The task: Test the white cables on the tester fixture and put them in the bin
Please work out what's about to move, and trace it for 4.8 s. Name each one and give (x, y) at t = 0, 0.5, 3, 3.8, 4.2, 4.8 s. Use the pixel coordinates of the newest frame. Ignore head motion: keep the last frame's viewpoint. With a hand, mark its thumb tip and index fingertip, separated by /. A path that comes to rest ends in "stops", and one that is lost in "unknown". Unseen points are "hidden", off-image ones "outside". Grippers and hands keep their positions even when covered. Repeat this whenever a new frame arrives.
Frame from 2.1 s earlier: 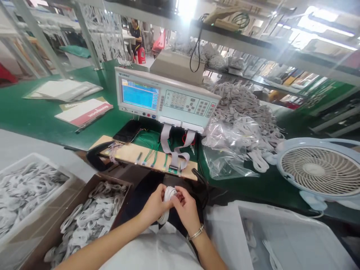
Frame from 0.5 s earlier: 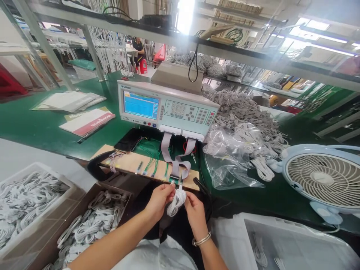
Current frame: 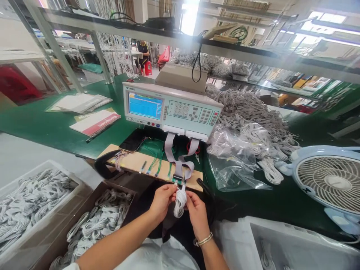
coiled white cable: hidden hidden outside (176, 208) (183, 223) (183, 209)
coiled white cable: hidden hidden outside (186, 227) (192, 238) hidden
left hand: (177, 186)/(177, 190) (176, 179)/(181, 187) (229, 267)/(224, 243) (182, 213)/(178, 199) (185, 211)/(183, 210) (178, 195)/(176, 197)
right hand: (186, 195)/(182, 190) (183, 186)/(179, 189) outside/(259, 269) (185, 203)/(183, 206) (185, 205)/(184, 208) (185, 195)/(182, 194)

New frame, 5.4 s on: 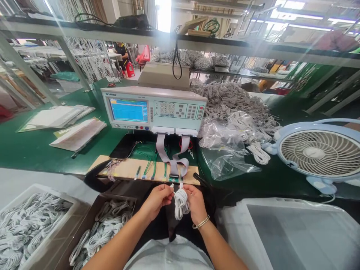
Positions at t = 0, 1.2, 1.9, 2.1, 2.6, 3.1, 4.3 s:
coiled white cable: (181, 203) (177, 209) hidden hidden hidden hidden hidden
coiled white cable: hidden (187, 215) (166, 204) (162, 206) (169, 206) (179, 214) (180, 199)
left hand: (174, 188)/(171, 192) (173, 183)/(181, 187) (162, 203)/(165, 212) (169, 200)/(168, 199) (173, 207)/(171, 201) (177, 205)/(177, 208) (174, 184)/(175, 189)
right hand: (183, 187)/(180, 188) (179, 190)/(177, 198) (151, 228)/(144, 228) (166, 208)/(162, 205) (181, 199)/(180, 198) (181, 202)/(179, 200) (183, 190)/(181, 188)

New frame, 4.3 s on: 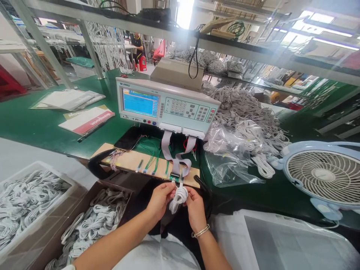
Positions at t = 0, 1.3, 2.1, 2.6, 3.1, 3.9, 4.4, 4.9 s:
coiled white cable: (179, 199) (152, 209) hidden hidden hidden hidden hidden hidden
coiled white cable: hidden hidden hidden hidden (292, 259) (182, 215) (181, 218) (182, 205)
coiled white cable: hidden hidden hidden hidden outside (192, 226) (189, 221) (187, 216)
left hand: (175, 183)/(175, 187) (157, 213)/(159, 207) unknown
right hand: (183, 190)/(181, 188) (170, 211)/(166, 211) unknown

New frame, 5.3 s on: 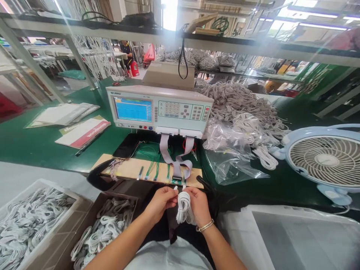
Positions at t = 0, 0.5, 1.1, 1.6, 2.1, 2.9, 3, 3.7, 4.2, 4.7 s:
coiled white cable: (183, 206) (181, 205) (178, 200) (176, 214) hidden hidden hidden hidden hidden hidden
coiled white cable: (191, 217) (196, 222) (190, 214) (187, 217) (179, 218) (175, 210) (176, 209) (186, 209) (184, 204) (181, 205)
left hand: (178, 191)/(175, 196) (178, 189)/(175, 196) (176, 182)/(181, 190) (176, 190)/(183, 192) unknown
right hand: (185, 189)/(183, 191) (189, 198)/(185, 199) (184, 187)/(179, 190) (180, 197)/(178, 204) (166, 211)/(163, 212) (184, 202)/(184, 200) (186, 202)/(187, 203) (187, 195)/(185, 197) (184, 190)/(183, 192) (188, 195)/(186, 194)

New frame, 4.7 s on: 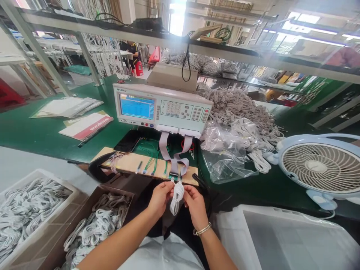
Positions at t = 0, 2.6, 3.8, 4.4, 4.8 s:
coiled white cable: hidden (284, 259) (174, 207) (183, 204) (180, 201)
coiled white cable: hidden outside (187, 208) (187, 210) (187, 212)
right hand: (183, 190)/(181, 189) (277, 261)/(282, 253) (180, 202)/(178, 201) (182, 190)/(179, 191) (180, 187)/(179, 190)

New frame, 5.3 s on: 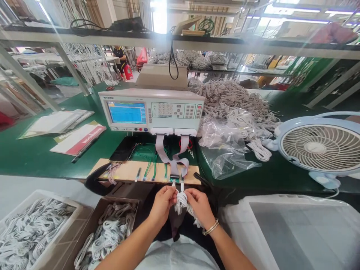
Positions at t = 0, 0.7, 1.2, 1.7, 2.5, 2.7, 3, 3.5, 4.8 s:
coiled white cable: (194, 215) (193, 215) (190, 211) (187, 202) (174, 225) (172, 205) (169, 208) (175, 218) (183, 210)
left hand: (175, 187)/(175, 191) (176, 187)/(176, 189) (175, 184)/(177, 188) (173, 177)/(180, 186) (157, 215)/(155, 219) (170, 204)/(172, 211) (173, 196)/(178, 202) (178, 209)/(179, 208) (179, 193)/(179, 194)
right hand: (186, 192)/(183, 194) (184, 192)/(182, 194) (183, 188)/(180, 193) (180, 183)/(177, 185) (166, 213)/(160, 212) (155, 231)/(147, 232) (180, 198)/(179, 189) (184, 204)/(183, 204) (185, 194)/(184, 192)

